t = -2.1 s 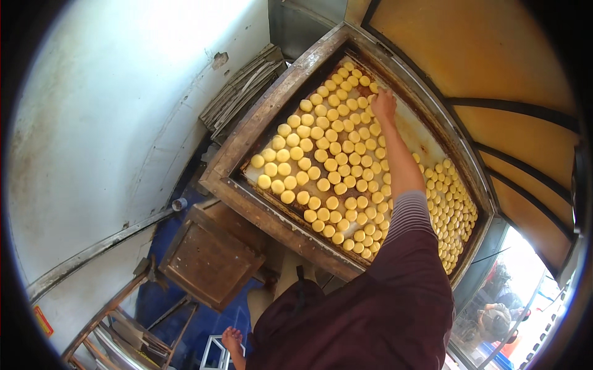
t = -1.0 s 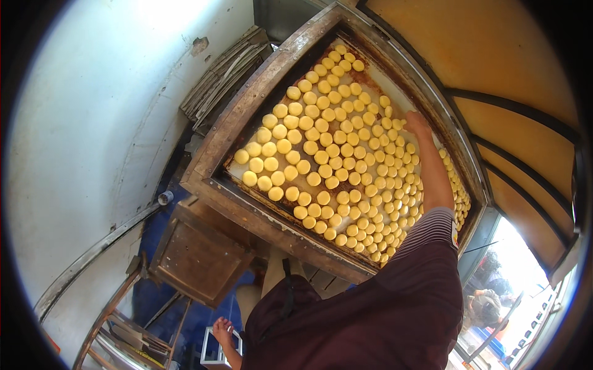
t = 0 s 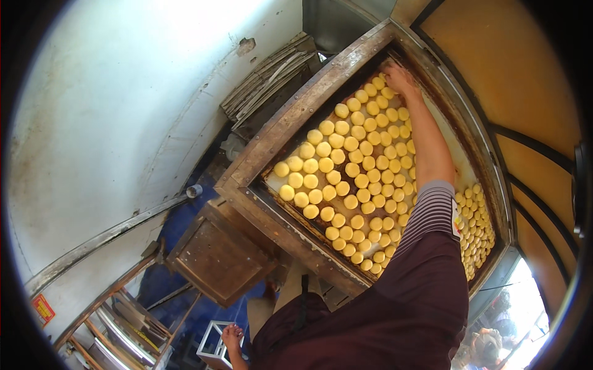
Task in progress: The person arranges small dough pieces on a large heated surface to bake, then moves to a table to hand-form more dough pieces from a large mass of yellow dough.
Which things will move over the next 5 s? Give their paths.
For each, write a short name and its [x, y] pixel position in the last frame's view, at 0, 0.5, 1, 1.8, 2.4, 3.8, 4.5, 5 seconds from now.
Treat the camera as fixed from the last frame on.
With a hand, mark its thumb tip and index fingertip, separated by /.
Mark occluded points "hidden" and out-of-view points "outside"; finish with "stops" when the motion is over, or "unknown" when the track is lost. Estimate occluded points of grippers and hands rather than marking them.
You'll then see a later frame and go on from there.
left hand: [231, 325]/[233, 325] [237, 322]/[239, 321] [232, 320]/[234, 319] [237, 320]/[239, 319] [248, 323]/[251, 321] [289, 366]/[291, 363] outside outside
right hand: [387, 76]/[382, 67] [424, 108]/[420, 93] [441, 130]/[442, 126] [414, 97]/[412, 89] [373, 103]/[376, 88] [239, 309]/[238, 305] [205, 341]/[204, 339] outside

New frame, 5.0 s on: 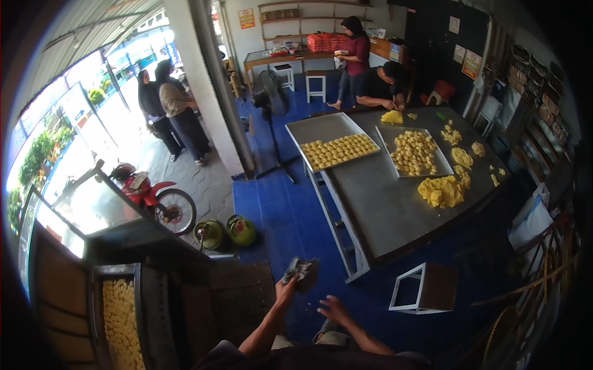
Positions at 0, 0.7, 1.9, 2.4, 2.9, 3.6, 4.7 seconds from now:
large hinged metal oven lid: [57, 310] [57, 310] [61, 328] [59, 324] [67, 332] [66, 333] [60, 318]
green checked cloth: [295, 272] [166, 359] hidden hidden hidden hidden hidden
gray-brown rag: [309, 276] [183, 334] [128, 280] [121, 278] [88, 255] [82, 258] [163, 265]
left hand: [294, 277]/[294, 277] [174, 358]/[175, 354] unknown
right hand: [317, 308]/[319, 299] [181, 327]/[178, 325] [127, 271]/[121, 275] [122, 264]/[115, 268] [87, 246]/[84, 251] [81, 260]/[80, 254] [163, 266]/[160, 259]

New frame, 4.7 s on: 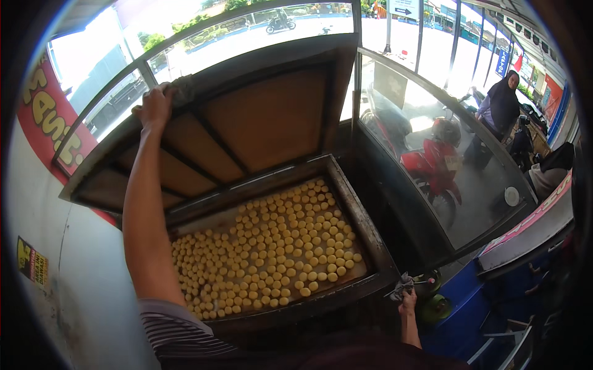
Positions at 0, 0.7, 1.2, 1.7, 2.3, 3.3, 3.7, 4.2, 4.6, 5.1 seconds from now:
large hinged metal oven lid: [218, 129] [207, 175] [195, 256] [238, 259] [252, 254] stops
green checked cloth: [176, 91] [191, 163] [242, 269] [280, 324] [256, 306] hidden hidden hidden hidden hidden
gray-brown rag: [402, 288] [440, 245] [193, 247] [248, 300] [247, 293] hidden hidden hidden hidden hidden
left hand: [173, 89]/[165, 84] [187, 162]/[177, 155] [249, 277]/[244, 270] [273, 328]/[269, 324] [243, 289]/[236, 284] unknown
right hand: [401, 290]/[408, 278] [450, 259]/[445, 251] [198, 252]/[200, 250] [254, 307]/[255, 295] [370, 313]/[371, 308] outside outside outside unknown

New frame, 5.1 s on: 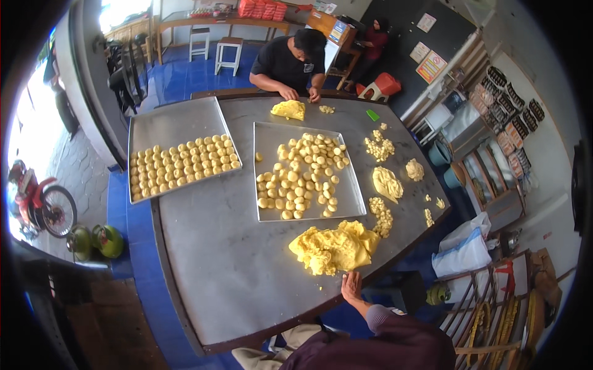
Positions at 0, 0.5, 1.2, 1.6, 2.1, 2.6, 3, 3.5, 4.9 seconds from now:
pile of small pale dough pieces: [384, 223] [384, 223] [384, 223] [384, 223] [378, 227] [380, 222] [384, 214] [396, 217] [259, 277]
left hand: [257, 338]/[260, 339] [285, 334]/[288, 335] [255, 317]/[257, 317] [263, 309]/[261, 312] [262, 307]/[259, 311] [264, 310]/[264, 314] [273, 304]/[271, 307] [277, 303]/[274, 306] [251, 283]/[244, 284]
right hand: [342, 277]/[347, 274] [348, 274]/[350, 272] [367, 208]/[383, 198] [368, 217]/[372, 203] [360, 224]/[369, 208] [366, 223]/[372, 214] [371, 213]/[380, 204] [402, 208]/[395, 204] [322, 270]/[322, 261]

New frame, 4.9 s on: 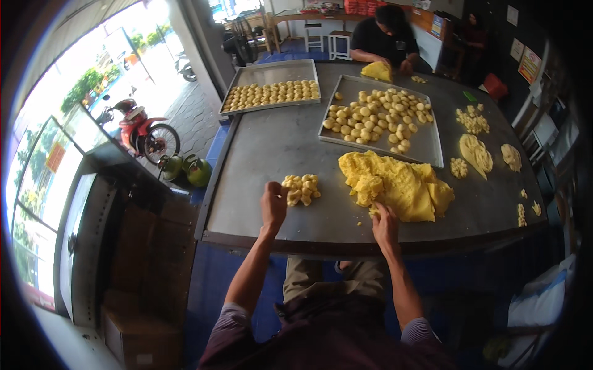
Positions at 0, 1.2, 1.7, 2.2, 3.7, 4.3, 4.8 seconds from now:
small dough wrapper: [283, 191] [324, 208] [321, 210] [339, 223] [342, 235] [331, 219] [331, 222]
pinch of yellow filling: [374, 211] [379, 216] [377, 216] [393, 227] [342, 235] hidden hidden
left hand: [288, 189]/[281, 188] [342, 212]/[338, 194] [336, 217]/[335, 205] [337, 219]/[333, 216] [351, 233]/[346, 229] [334, 216]/[338, 217] [328, 216]/[329, 215]
right hand: [376, 216]/[379, 205] [380, 222]/[381, 207] [384, 222]/[380, 212] [394, 234]/[391, 219] [350, 224]/[353, 207] [374, 213]/[380, 202] [378, 221]/[381, 207]

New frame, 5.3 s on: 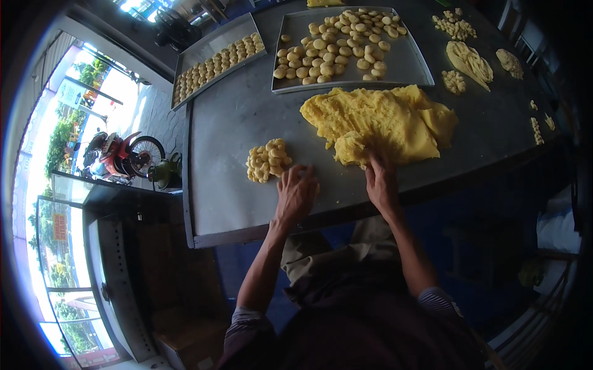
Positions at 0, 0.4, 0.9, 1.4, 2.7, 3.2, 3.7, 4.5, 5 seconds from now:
small dough wrapper: hidden hidden [269, 162] [292, 168] [320, 185] [324, 189] [328, 193] [312, 190] [314, 191]
pinch of yellow filling: hidden hidden hidden [371, 161] [349, 179] [327, 189] [328, 193] hidden hidden
left hand: [312, 179]/[310, 171] [270, 143]/[263, 137] [276, 160]/[275, 157] [307, 164]/[302, 154] [314, 180]/[319, 179] [333, 192]/[325, 184] [342, 197]/[333, 186] [314, 182]/[321, 186] [308, 184]/[306, 184]
right hand: [368, 167]/[368, 150] [364, 166]/[364, 150] [377, 164]/[374, 156] [371, 166]/[370, 161] [354, 192]/[343, 177] [331, 196]/[323, 183] [333, 189]/[331, 172] [370, 170]/[364, 155] [372, 173]/[365, 156]

